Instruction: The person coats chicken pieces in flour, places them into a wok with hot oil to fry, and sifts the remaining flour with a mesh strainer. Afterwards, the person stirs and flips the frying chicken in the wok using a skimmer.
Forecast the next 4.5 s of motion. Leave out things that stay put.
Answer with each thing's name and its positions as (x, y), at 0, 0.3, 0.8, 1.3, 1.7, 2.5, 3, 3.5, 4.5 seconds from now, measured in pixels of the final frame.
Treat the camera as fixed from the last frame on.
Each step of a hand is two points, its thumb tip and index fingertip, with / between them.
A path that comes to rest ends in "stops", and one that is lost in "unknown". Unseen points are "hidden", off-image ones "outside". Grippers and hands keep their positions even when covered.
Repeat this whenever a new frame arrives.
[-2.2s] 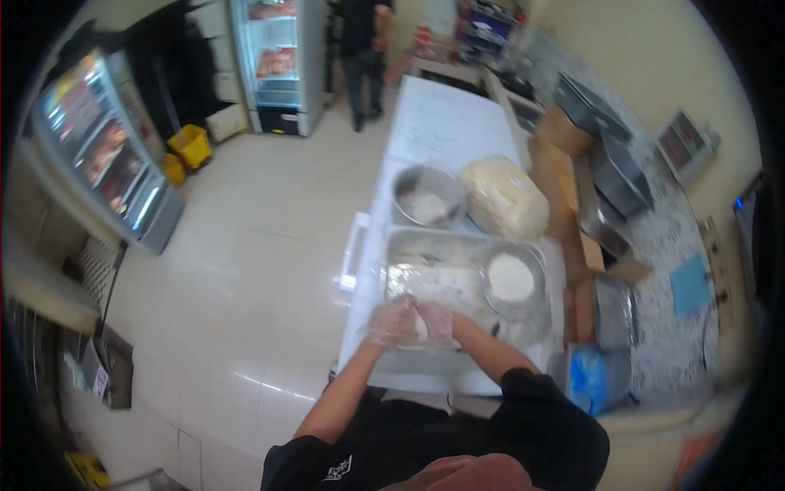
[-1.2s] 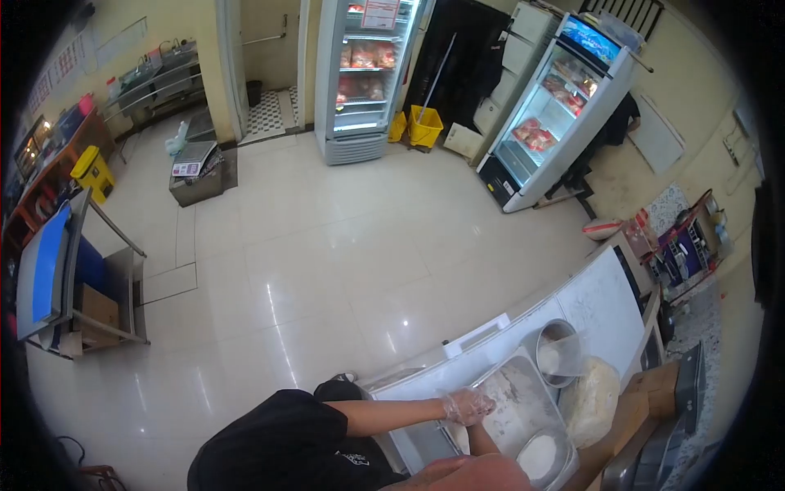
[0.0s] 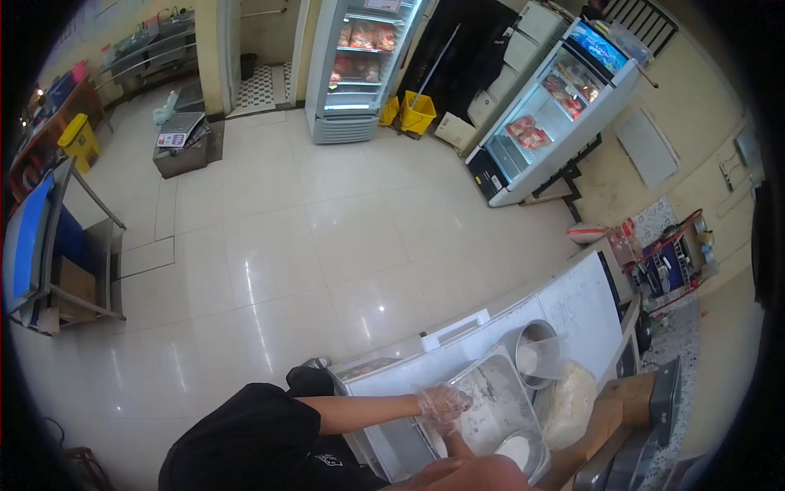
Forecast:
round mesh strainer with black handle: (520, 455) (520, 455) (520, 455) (510, 462) (493, 452) (483, 481) (479, 487) (476, 480) (467, 486)
large steel flour tray: (486, 420) (493, 424) (503, 430) (495, 426) (491, 426) (489, 421) (494, 422) (489, 425) (494, 431)
right hand: (426, 415)/(427, 409) (413, 433)/(414, 428) (512, 439)/(504, 436) (488, 477)/(487, 474) (469, 484)/(462, 482) outside outside outside outside

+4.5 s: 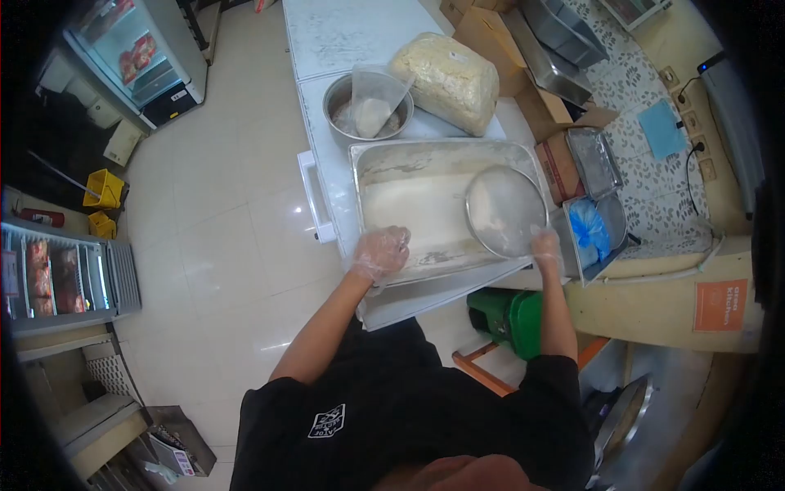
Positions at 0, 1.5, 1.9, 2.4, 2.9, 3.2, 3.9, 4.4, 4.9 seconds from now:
round mesh strainer with black handle: (505, 212) (457, 214) (486, 208) (470, 203) (477, 197) (464, 208) (485, 217) (612, 331) (588, 343)
left hand: (403, 247)/(402, 241) (405, 244)/(405, 240) (409, 250)/(411, 247) (412, 254)/(410, 248) (405, 260)/(402, 254) (387, 252)/(385, 247) (409, 246)/(406, 242) (399, 205)/(390, 204) (445, 105)/(431, 95)
right hand: (528, 232)/(530, 230) (500, 205)/(499, 206) (512, 205)/(511, 206) (513, 219)/(513, 220) (513, 226)/(515, 227) (506, 232)/(506, 231) (517, 241)/(516, 243) (603, 352)/(599, 354) (575, 369)/(573, 372)

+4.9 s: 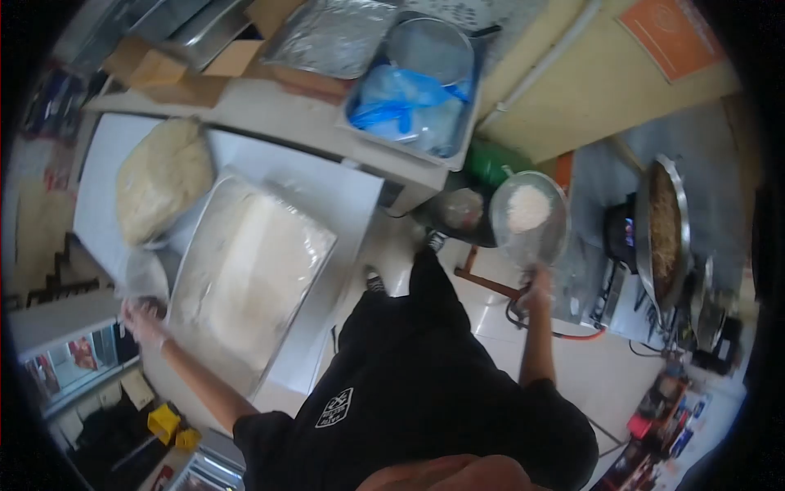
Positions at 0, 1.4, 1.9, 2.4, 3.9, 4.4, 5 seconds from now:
round mesh strainer with black handle: (529, 217) (489, 222) (536, 234) (585, 76) (550, 65) (550, 62) (567, 84)
left hand: (130, 304)/(126, 302) (159, 355)/(153, 353) (173, 326)/(166, 324) (389, 227)/(377, 194) (421, 49)/(422, 44) (514, 137)/(503, 107) (501, 189)/(497, 185)
right hand: (534, 264)/(532, 271) (490, 245)/(496, 241) (528, 271)/(538, 260) (599, 123)/(622, 115) (577, 24)/(585, 31) (563, 35)/(584, 35) (522, 262)/(521, 252)

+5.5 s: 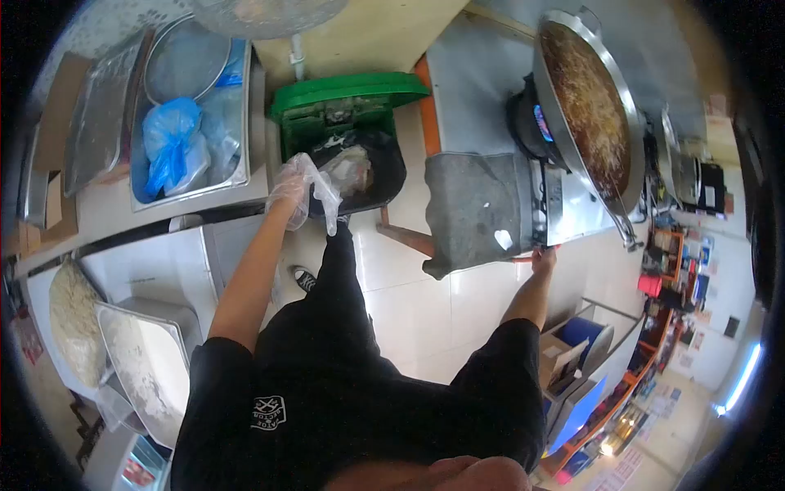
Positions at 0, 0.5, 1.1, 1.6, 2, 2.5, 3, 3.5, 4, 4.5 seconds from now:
small clear plastic flour bag: (114, 405) (114, 405) (114, 405) (114, 405) (114, 405) (114, 405) (118, 402) (108, 470) (150, 424) (171, 452)
left hand: (306, 173)/(296, 160) (298, 169)/(291, 159) (295, 182)/(290, 170) (336, 178)/(329, 168) (355, 181)/(355, 176) (191, 292)/(199, 268) (114, 417)/(115, 424) unknown
right hand: (551, 239)/(543, 240) (556, 239)/(546, 238) (555, 257)/(553, 268) (318, 209)/(323, 180) (345, 166)/(349, 162) (359, 154)/(364, 151) (335, 217)/(332, 212) (129, 378)/(127, 359) (151, 446)/(134, 431) (174, 462)/(160, 469)

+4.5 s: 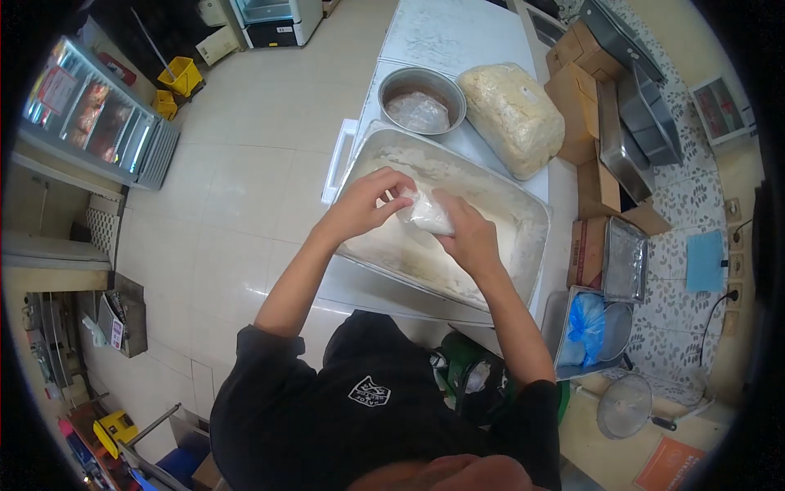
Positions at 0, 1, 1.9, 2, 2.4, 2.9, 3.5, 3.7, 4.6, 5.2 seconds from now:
large steel flour tray: (442, 221) (442, 221) (451, 232) (450, 231) (442, 222) (449, 225) (432, 319) (397, 441) outside outside
small clear plastic flour bag: (426, 211) (420, 198) (565, 321) (561, 368) (493, 419) (519, 399) hidden hidden hidden hidden
green pedal bin with lid: (497, 381) (497, 381) (497, 381) (497, 381) (497, 381) (514, 398) (487, 434) stops
left hand: (407, 200)/(410, 190) (362, 161)/(364, 154) (353, 191)/(349, 181) (351, 189)/(345, 180) (352, 192)/(340, 184) (349, 222)/(344, 206) (312, 317)/(323, 301) (315, 398)/(333, 386) outside outside
right hand: (436, 231)/(442, 194) (470, 201)/(474, 197) (557, 362)/(559, 362) (545, 403)/(546, 403) (484, 431)/(483, 435) (555, 419)/(557, 422) (429, 413)/(439, 399) (364, 479)/(372, 470) outside outside

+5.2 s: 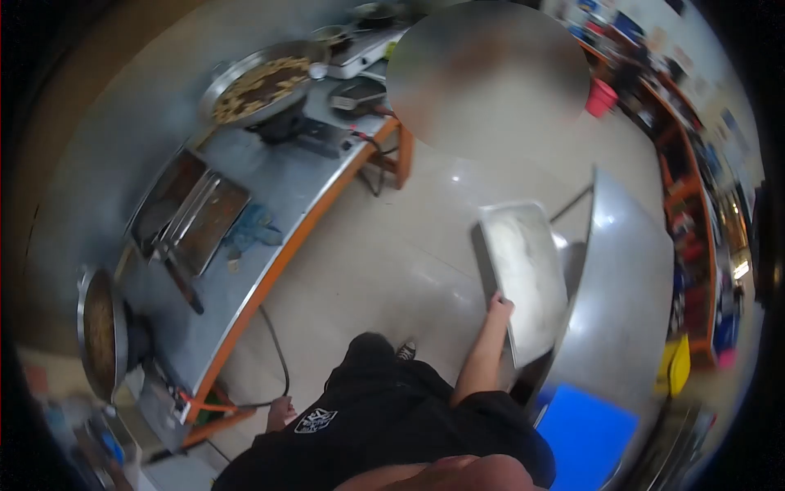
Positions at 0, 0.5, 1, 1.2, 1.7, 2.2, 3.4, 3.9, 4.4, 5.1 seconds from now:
large steel flour tray: (521, 282) (567, 264) (569, 258) (570, 253) hidden hidden hidden hidden hidden hidden
long-handled wire skimmer: hidden hidden hidden hidden hidden (143, 233) (51, 272) (82, 342) (96, 365) (100, 384)
left hand: (293, 403)/(292, 401) (344, 224)/(347, 227) (399, 249)/(401, 253) (381, 274)/(383, 276) (342, 430)/(353, 427) (414, 428)/(416, 424) (322, 483)/(324, 479) outside/(315, 489) (337, 488)/(338, 484) (329, 485)/(330, 480)
right hand: (502, 293)/(500, 297) (555, 286)/(556, 295) (566, 287)/(567, 295) (541, 273)/(538, 274) (287, 271)/(283, 270) (182, 289)/(181, 262) (91, 247)/(90, 237) (91, 310)/(97, 310) (95, 327)/(100, 329) (102, 354)/(102, 356)

